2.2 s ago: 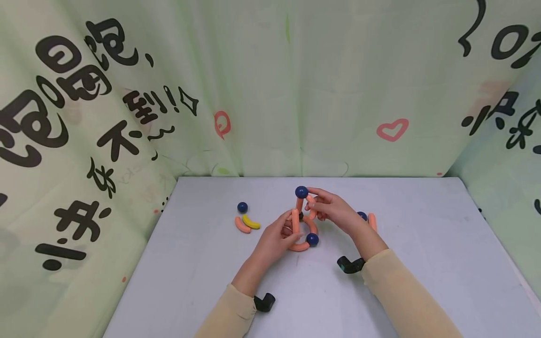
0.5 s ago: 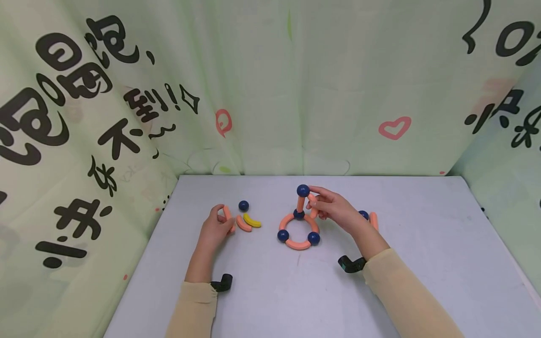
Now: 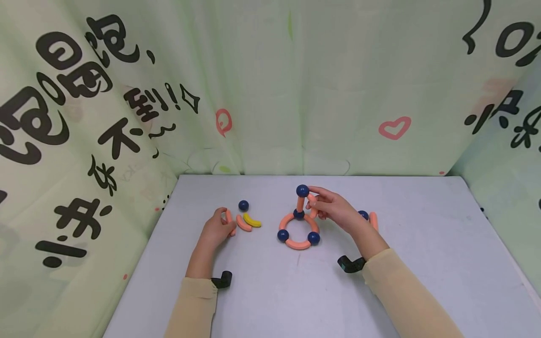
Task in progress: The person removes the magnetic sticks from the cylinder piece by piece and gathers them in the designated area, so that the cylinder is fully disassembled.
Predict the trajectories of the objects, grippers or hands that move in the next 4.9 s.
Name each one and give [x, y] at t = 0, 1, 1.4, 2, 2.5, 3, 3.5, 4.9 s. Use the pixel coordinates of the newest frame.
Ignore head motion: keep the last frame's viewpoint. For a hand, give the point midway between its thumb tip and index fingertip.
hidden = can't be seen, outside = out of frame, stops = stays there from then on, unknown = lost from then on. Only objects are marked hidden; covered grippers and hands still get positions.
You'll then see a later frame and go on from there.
curved pink magnetic stick: [314, 204] [314, 204] [314, 204] [311, 204] [311, 203] [312, 203] [322, 205] [389, 224]
left hand: [239, 214] [243, 203] [281, 193] [310, 184] [311, 186] stops
right hand: [314, 194] [314, 194] [312, 193] [313, 196] [313, 194] [314, 194] [322, 196] [390, 213]

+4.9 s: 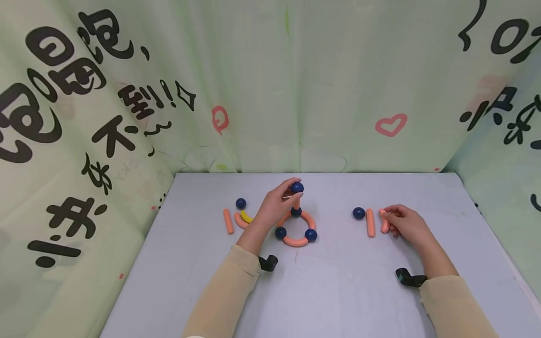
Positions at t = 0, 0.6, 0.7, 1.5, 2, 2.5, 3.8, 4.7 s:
dark blue magnetic ball: [297, 188] [297, 188] [297, 188] [297, 188] [297, 188] [298, 188] [297, 187] [321, 181]
left hand: [309, 187] [309, 186] [309, 186] [308, 185] [306, 192] [304, 205] stops
right hand: [387, 210] [379, 200] [368, 195] [312, 186] [303, 186] [304, 185] [301, 186] [324, 179]

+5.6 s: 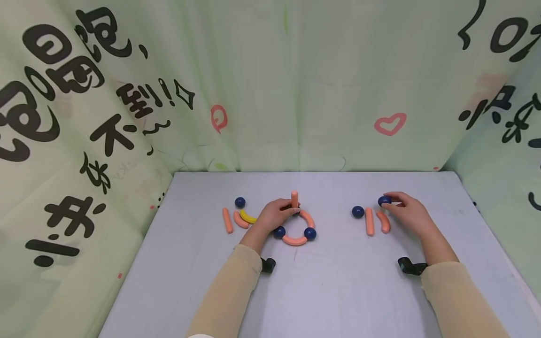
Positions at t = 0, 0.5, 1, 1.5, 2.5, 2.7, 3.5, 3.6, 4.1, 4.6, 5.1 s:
right hand: [388, 197] [387, 202] [386, 202] [388, 195] [299, 195] [298, 196] [298, 195] [298, 195] [299, 195] [300, 193] [301, 191]

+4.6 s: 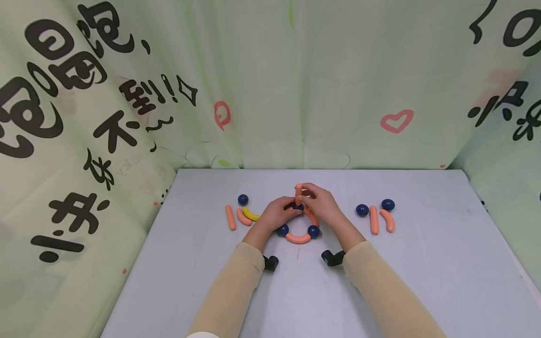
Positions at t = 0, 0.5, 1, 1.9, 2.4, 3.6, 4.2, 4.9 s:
straight pink magnetic stick: [298, 194] [299, 193] [308, 191] [339, 205] stops
right hand: [303, 191] [304, 189] [313, 187] [342, 197] [347, 199] [346, 200] [346, 200] [338, 200]

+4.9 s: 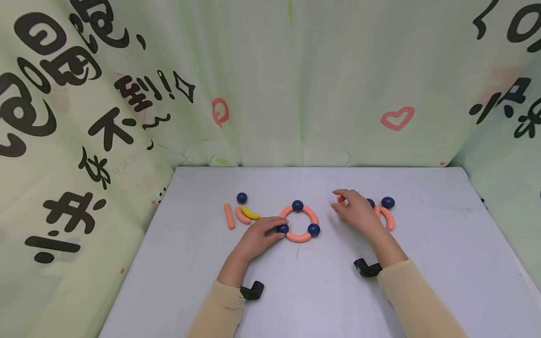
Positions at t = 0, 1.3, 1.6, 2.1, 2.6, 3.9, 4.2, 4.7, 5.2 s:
left hand: [293, 226] [293, 226] [293, 226] [293, 226] [292, 225] [292, 224] [293, 222] [313, 234] [313, 239]
right hand: [338, 198] [302, 235] [302, 235] [303, 235] [303, 237] [319, 226] stops

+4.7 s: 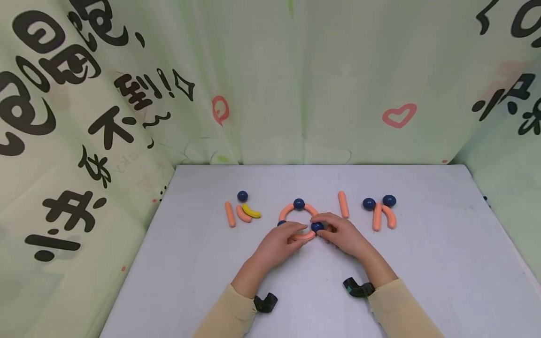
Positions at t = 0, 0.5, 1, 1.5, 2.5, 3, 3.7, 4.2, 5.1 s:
curved pink magnetic stick: [304, 238] [305, 238] [304, 240] [304, 240] [263, 220] [260, 218] stops
left hand: [314, 233] [313, 237] [312, 238] [311, 238] [274, 219] [270, 216] [270, 214] [293, 221] [295, 223]

